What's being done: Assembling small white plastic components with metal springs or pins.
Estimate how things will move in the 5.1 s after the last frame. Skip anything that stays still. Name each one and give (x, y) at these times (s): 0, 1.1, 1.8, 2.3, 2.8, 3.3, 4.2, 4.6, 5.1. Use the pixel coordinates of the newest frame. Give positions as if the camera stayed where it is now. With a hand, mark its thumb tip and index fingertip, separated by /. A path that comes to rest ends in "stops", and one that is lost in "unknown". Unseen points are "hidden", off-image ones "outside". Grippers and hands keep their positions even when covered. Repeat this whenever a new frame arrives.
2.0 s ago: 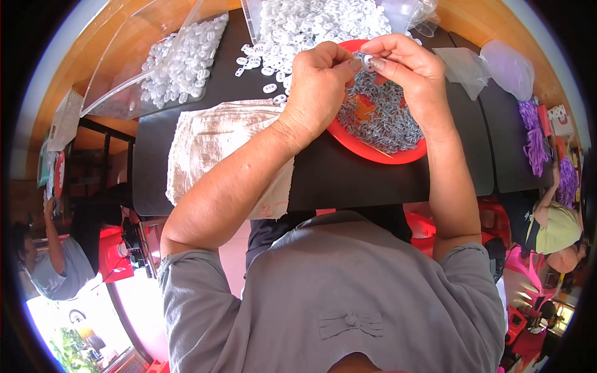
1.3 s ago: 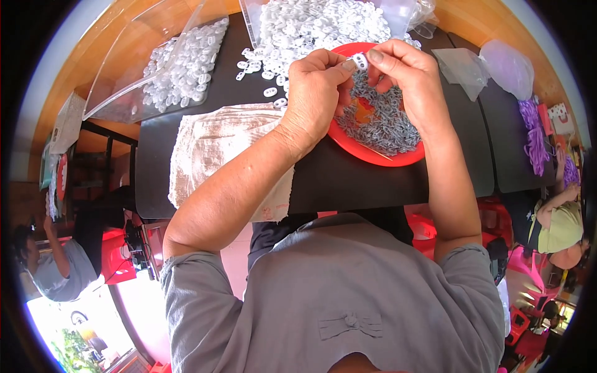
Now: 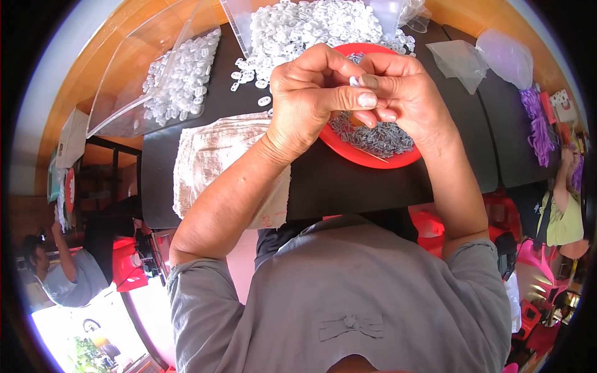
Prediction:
small white oval plastic piece: (355, 81) (354, 86) (359, 63) (362, 62) (364, 60) (359, 61) (359, 63) (368, 60) (361, 56)
left hand: (371, 91)/(356, 79) (371, 102)/(358, 83) (354, 70)/(350, 75) stops
right hand: (363, 73)/(365, 91) (359, 76)/(364, 90) (369, 58)/(369, 69) (366, 59)/(365, 64) (369, 55)/(366, 60) (365, 57)/(362, 65) (365, 59)/(362, 64) (374, 56)/(369, 59) (368, 57)/(364, 58)

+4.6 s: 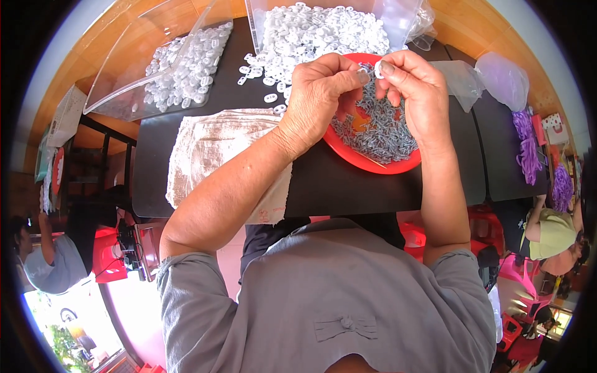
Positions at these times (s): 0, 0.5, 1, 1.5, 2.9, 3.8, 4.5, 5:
small white oval plastic piece: (379, 70) (373, 65) (369, 71) hidden (359, 72) (366, 64) (355, 70) (375, 62)
left hand: (364, 74)/(361, 81) (364, 74)/(360, 80) (362, 74)/(359, 79) (355, 78)/(354, 84) (355, 77)/(350, 80) (355, 72)/(351, 78) stops
right hand: (385, 67)/(379, 69) (380, 67)/(375, 68) (374, 73)/(380, 75) (372, 79)/(369, 75) (366, 75)/(363, 80) (370, 65)/(367, 64) (360, 68)/(356, 75) (376, 63)/(369, 54)

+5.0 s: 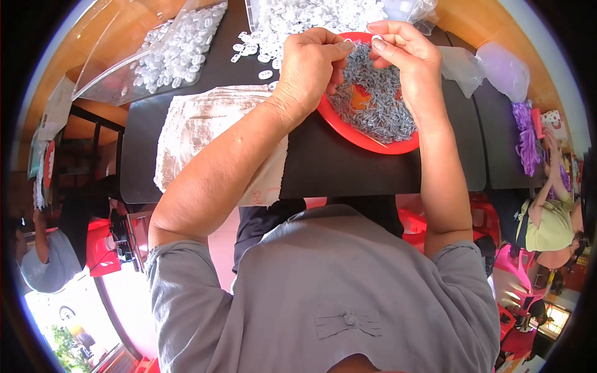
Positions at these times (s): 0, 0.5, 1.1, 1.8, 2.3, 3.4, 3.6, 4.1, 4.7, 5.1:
small white oval plastic piece: (376, 39) (367, 40) (362, 40) (373, 57) (371, 64) (380, 62) (374, 59) (365, 44) (363, 46) (360, 49)
left hand: (352, 45)/(348, 54) (355, 47)/(351, 55) (357, 47)/(355, 58) (374, 73)/(370, 52) (372, 80)/(367, 59) (381, 70)/(370, 71) (375, 67)/(367, 68) (366, 52)/(358, 53) (364, 50)/(358, 59) (361, 53)/(357, 62)
right hand: (377, 39)/(370, 31) (373, 41)/(362, 29) (372, 40)/(362, 37) (383, 50)/(373, 58) (375, 56)/(375, 70) (389, 58)/(381, 66) (383, 55)/(377, 66) (373, 41)/(366, 51) (371, 44)/(367, 55) (368, 47)/(366, 56)

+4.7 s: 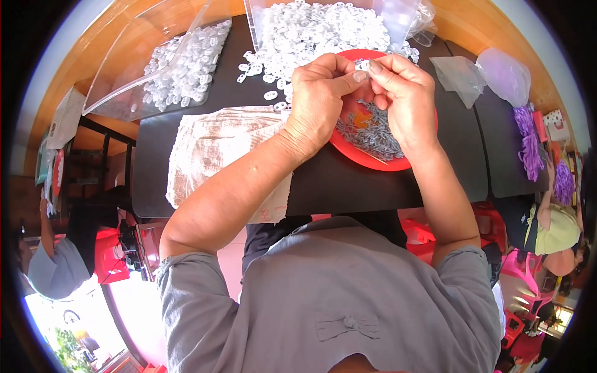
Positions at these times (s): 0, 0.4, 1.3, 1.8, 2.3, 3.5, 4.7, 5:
small white oval plastic piece: (363, 66) (360, 69) (447, 112) (447, 113) (447, 111) (397, 115) hidden hidden
left hand: (364, 71)/(359, 79) (362, 73)/(358, 82) (370, 85)/(366, 87) (371, 88)/(365, 90) (370, 85)/(366, 88) (398, 127)/(395, 111) (146, 37)/(138, 37) (279, 61)/(274, 53)
right hand: (371, 64)/(368, 75) (368, 67)/(366, 76) (449, 109)/(454, 110) (449, 111)/(454, 112) (448, 110)/(453, 112) (407, 109)/(404, 122) (373, 93)/(372, 85) (364, 87)/(370, 84)

